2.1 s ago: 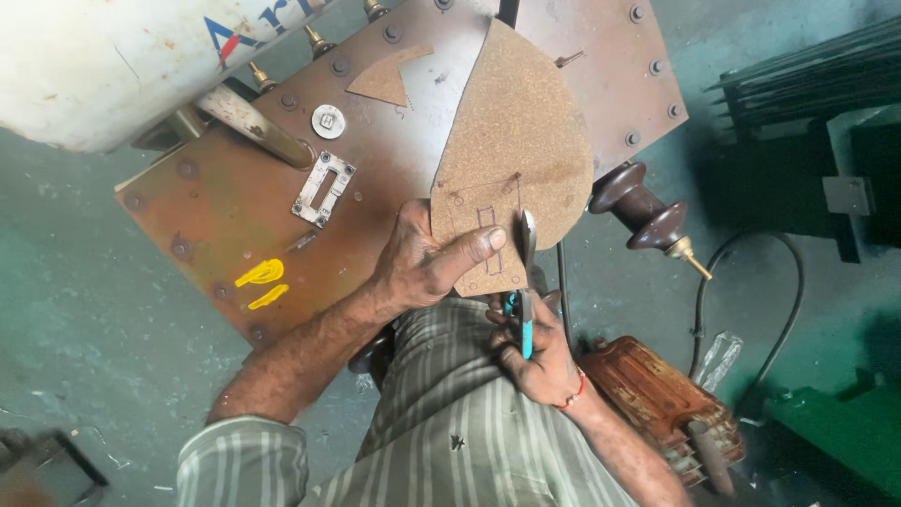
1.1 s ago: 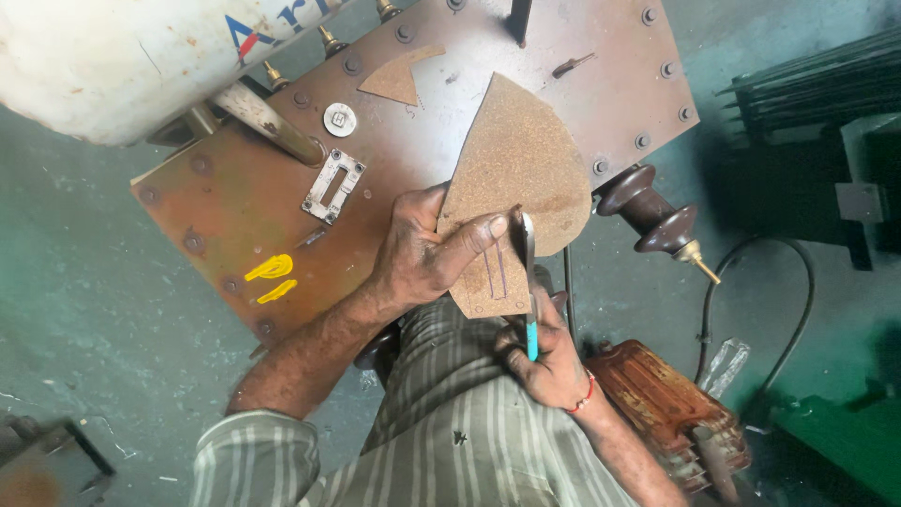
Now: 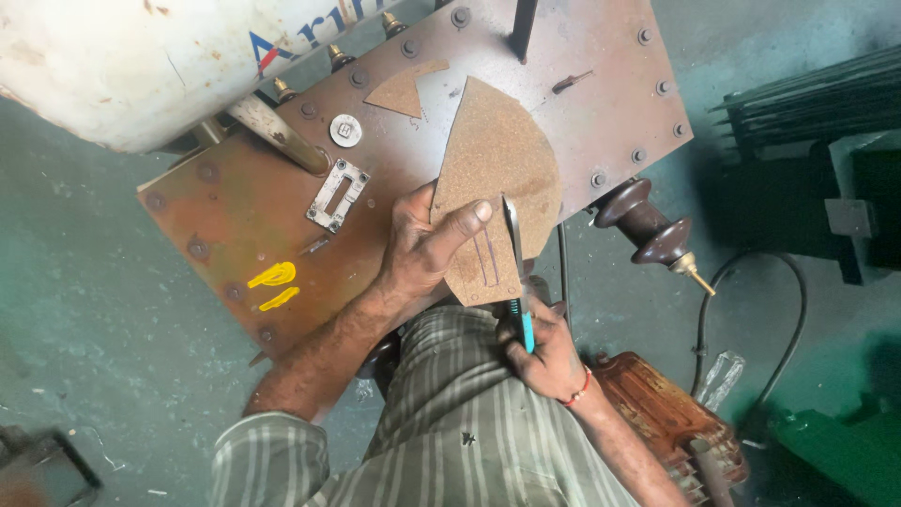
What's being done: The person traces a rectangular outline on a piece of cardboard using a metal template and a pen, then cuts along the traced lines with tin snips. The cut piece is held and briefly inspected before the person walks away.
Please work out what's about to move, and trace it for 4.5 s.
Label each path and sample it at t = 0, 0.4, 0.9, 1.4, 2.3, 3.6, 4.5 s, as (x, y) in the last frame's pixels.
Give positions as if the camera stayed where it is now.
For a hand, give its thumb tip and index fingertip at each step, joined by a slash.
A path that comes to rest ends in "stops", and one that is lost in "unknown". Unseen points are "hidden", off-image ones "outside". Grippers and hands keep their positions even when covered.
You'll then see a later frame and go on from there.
brown cardboard piece with traced outline: (494, 187) (470, 155) (484, 117) (489, 156) (523, 190) (528, 170) (576, 154)
tin snips with teal handles: (520, 275) (537, 270) (536, 272) (572, 268) (533, 271) (525, 258) (555, 249)
left hand: (481, 211)/(491, 195) (423, 162)/(445, 145) (430, 140)/(462, 112) (452, 206)/(467, 144) (480, 200)/(509, 139) (460, 216)/(494, 179) (536, 148)/(547, 156)
right hand: (512, 347)/(506, 340) (524, 363)/(516, 357) (525, 363)/(517, 356) (532, 356)/(522, 341) (554, 395)/(530, 385) (526, 364)/(499, 361) (527, 364)/(503, 352)

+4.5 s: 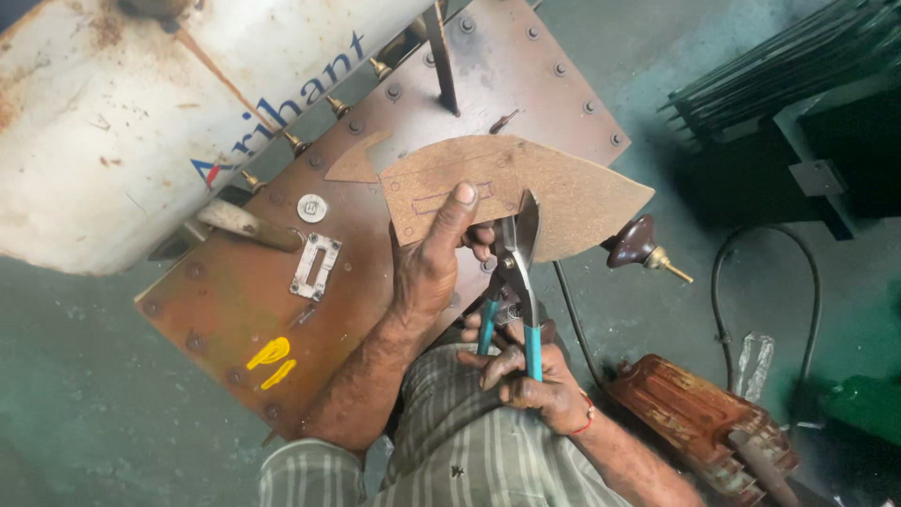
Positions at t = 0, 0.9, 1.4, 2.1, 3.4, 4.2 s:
brown cardboard piece with traced outline: (500, 190) (490, 209) (482, 216) (465, 217) (407, 233) (379, 218)
tin snips with teal handles: (515, 275) (521, 285) (515, 288) (502, 290) (463, 268) (471, 302)
left hand: (461, 193)/(478, 197) (468, 216)/(484, 218) (462, 224)/(478, 223) (454, 233)/(468, 234) (424, 238)/(429, 238) (390, 227)/(399, 212)
right hand: (514, 389)/(489, 382) (519, 398)/(492, 383) (505, 391)/(486, 381) (496, 377)/(480, 368) (474, 339)/(468, 340) (505, 390)/(484, 382)

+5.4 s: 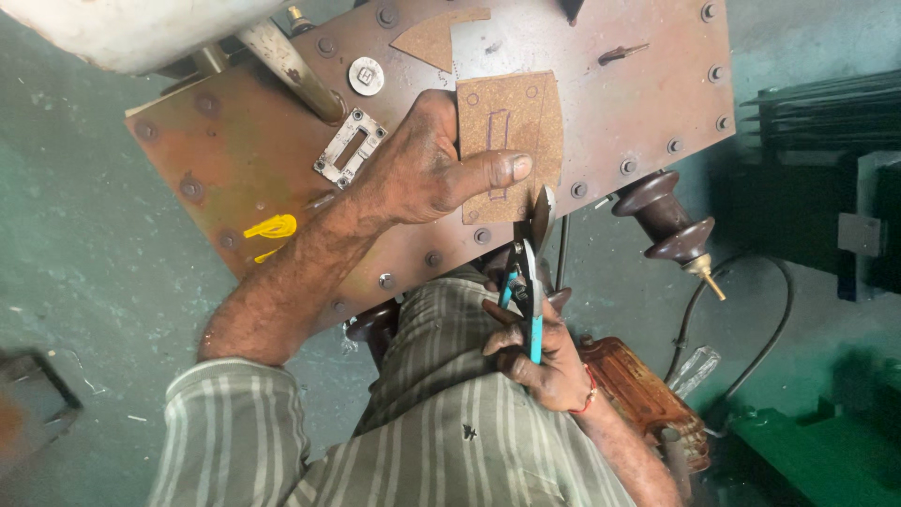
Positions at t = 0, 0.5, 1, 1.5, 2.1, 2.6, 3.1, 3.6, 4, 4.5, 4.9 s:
brown cardboard piece with traced outline: (510, 141) (503, 143) (508, 176) (503, 185) (505, 219) (499, 223) (496, 248) (479, 226) (482, 213) (566, 314) (600, 299)
tin snips with teal handles: (528, 265) (525, 263) (527, 268) (527, 269) (531, 271) (528, 269) (526, 257) (504, 237) (567, 210) (631, 242) (698, 281)
left hand: (517, 170)/(525, 152) (515, 171)/(526, 154) (520, 197)/(529, 183) (516, 205)/(530, 182) (518, 187)/(515, 191) (509, 189)/(512, 192) (506, 213)/(523, 207) (483, 187)/(500, 186) (490, 231)/(494, 211) (564, 374)/(566, 340) (613, 315)/(608, 251)
right hand: (509, 364)/(491, 349) (507, 339)/(502, 331) (507, 342)/(493, 326) (513, 326)/(509, 319) (511, 337)/(500, 327) (512, 322)/(508, 319) (509, 329)/(506, 322) (503, 313)/(497, 311) (531, 278)/(504, 266) (581, 319)/(557, 298) (613, 331)/(606, 295)

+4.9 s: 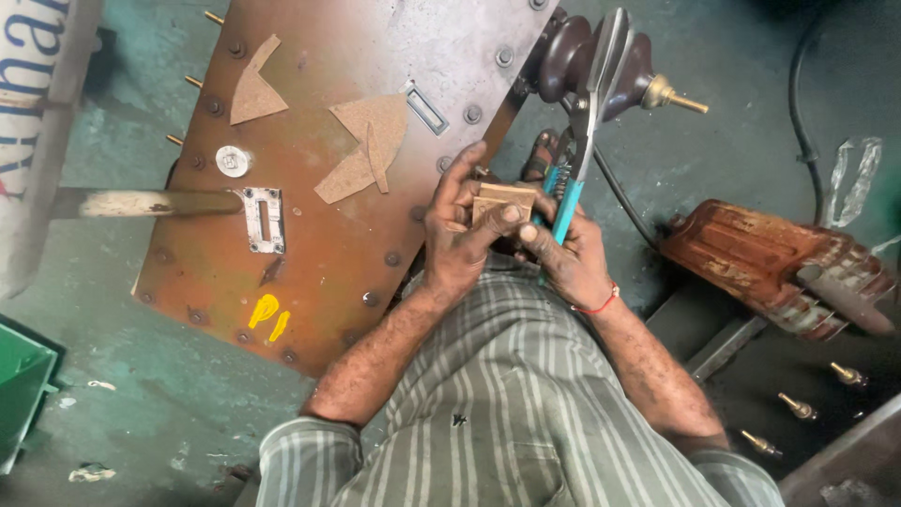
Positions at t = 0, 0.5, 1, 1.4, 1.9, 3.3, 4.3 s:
brown cardboard piece with traced outline: (503, 206) (556, 221) (620, 254) (679, 208) (662, 222) (631, 241) (631, 242)
tin snips with teal handles: (586, 124) (656, 148) (732, 211) (658, 297) (619, 293) (632, 292) (618, 298)
left hand: (512, 214)/(485, 157) (552, 229)/(556, 201) (619, 253)/(630, 230) (679, 204)/(688, 188) (660, 216)/(668, 204) (626, 242)/(608, 231) (626, 237)/(631, 231)
right hand: (527, 227)/(517, 196) (584, 225)/(574, 210) (651, 259)/(638, 241) (611, 350)/(611, 333) (577, 366)/(573, 344) (606, 373)/(589, 340) (585, 364)/(576, 343)

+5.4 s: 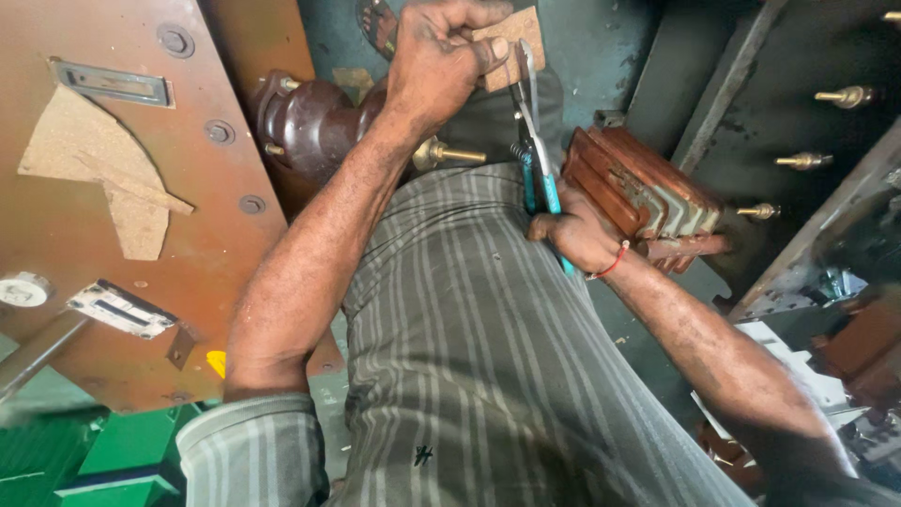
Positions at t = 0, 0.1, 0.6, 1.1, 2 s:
brown cardboard piece with traced outline: (510, 46) (508, 45) (503, 40) (496, 32) (502, 19)
tin snips with teal handles: (532, 137) (529, 133) (520, 123) (513, 105) (523, 118)
left hand: (503, 46)/(514, 18) (501, 47)/(513, 22) (494, 42)/(503, 13) (484, 23)/(475, 21) (490, 12)/outside
right hand: (532, 231)/(530, 205) (532, 223)/(533, 198) (525, 209)/(517, 172) (520, 188)/(513, 169) (514, 209)/(511, 186)

